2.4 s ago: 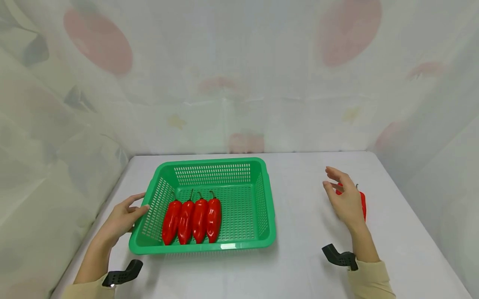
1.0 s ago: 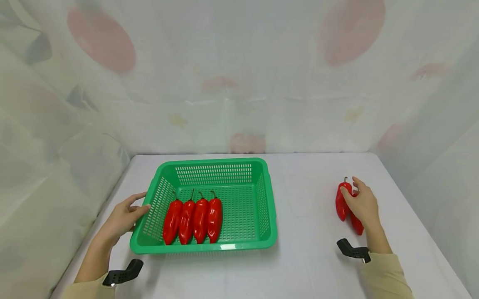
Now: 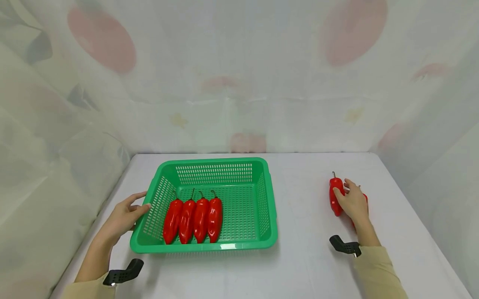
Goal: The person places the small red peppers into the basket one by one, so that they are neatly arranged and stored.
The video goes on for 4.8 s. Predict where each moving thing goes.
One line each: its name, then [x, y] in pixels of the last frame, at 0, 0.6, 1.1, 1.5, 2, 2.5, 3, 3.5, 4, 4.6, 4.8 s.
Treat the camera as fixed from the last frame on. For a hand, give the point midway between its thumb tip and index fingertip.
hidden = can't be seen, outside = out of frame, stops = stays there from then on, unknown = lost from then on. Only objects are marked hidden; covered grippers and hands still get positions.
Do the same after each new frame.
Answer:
small red pepper: [337, 196] [333, 195] [331, 195] [331, 195] [331, 193] [329, 188] [324, 182] [318, 177] [309, 173] [293, 168] [288, 167]
right hand: [337, 185] [332, 185] [328, 186] [327, 186] [329, 184] [327, 177] [322, 171] [316, 164] [305, 161] [290, 155] [285, 154]

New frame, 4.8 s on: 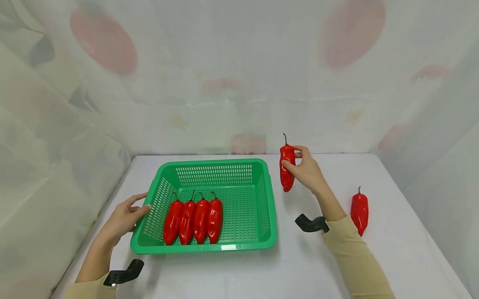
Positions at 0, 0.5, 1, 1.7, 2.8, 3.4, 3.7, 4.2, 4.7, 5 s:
small red pepper: [287, 168] [276, 167] [262, 170] [246, 178] [231, 196] [229, 202] [229, 204] [231, 210] [230, 213] [230, 215]
right hand: [284, 155] [271, 152] [256, 156] [238, 165] [221, 182] [219, 189] [219, 191] [222, 197] [223, 202] [222, 204]

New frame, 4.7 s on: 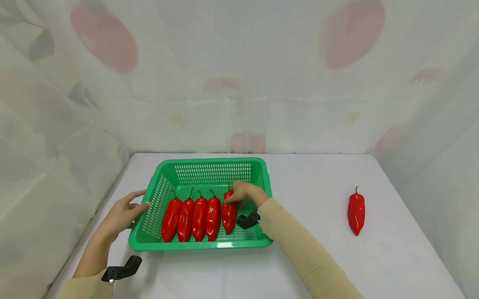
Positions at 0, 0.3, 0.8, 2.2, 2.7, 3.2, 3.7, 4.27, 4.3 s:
right hand: [222, 201] [220, 203] [220, 206] [220, 192] [219, 184] [223, 176] [234, 169] [255, 165] [256, 165]

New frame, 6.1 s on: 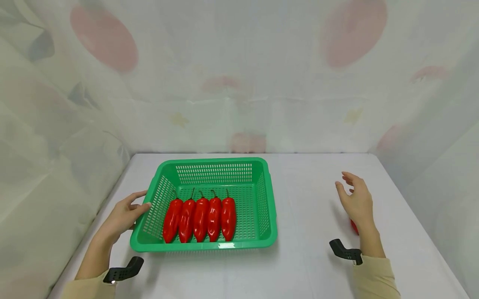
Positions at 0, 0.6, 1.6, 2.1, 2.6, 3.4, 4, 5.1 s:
small red pepper: [354, 226] [354, 226] [357, 214] [358, 213] [358, 213] [344, 203] [332, 196] [314, 178]
right hand: [337, 178] [360, 188] [359, 203] [358, 204] [358, 203] [343, 192] [330, 184] [311, 166]

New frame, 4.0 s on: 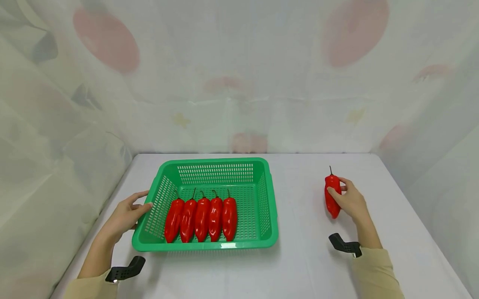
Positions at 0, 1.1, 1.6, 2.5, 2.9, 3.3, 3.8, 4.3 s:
small red pepper: [333, 196] [314, 178] [304, 174] [279, 171] [269, 173] [260, 175] [250, 181] [243, 188]
right hand: [331, 184] [312, 166] [302, 160] [273, 157] [263, 159] [254, 160] [243, 166] [236, 173]

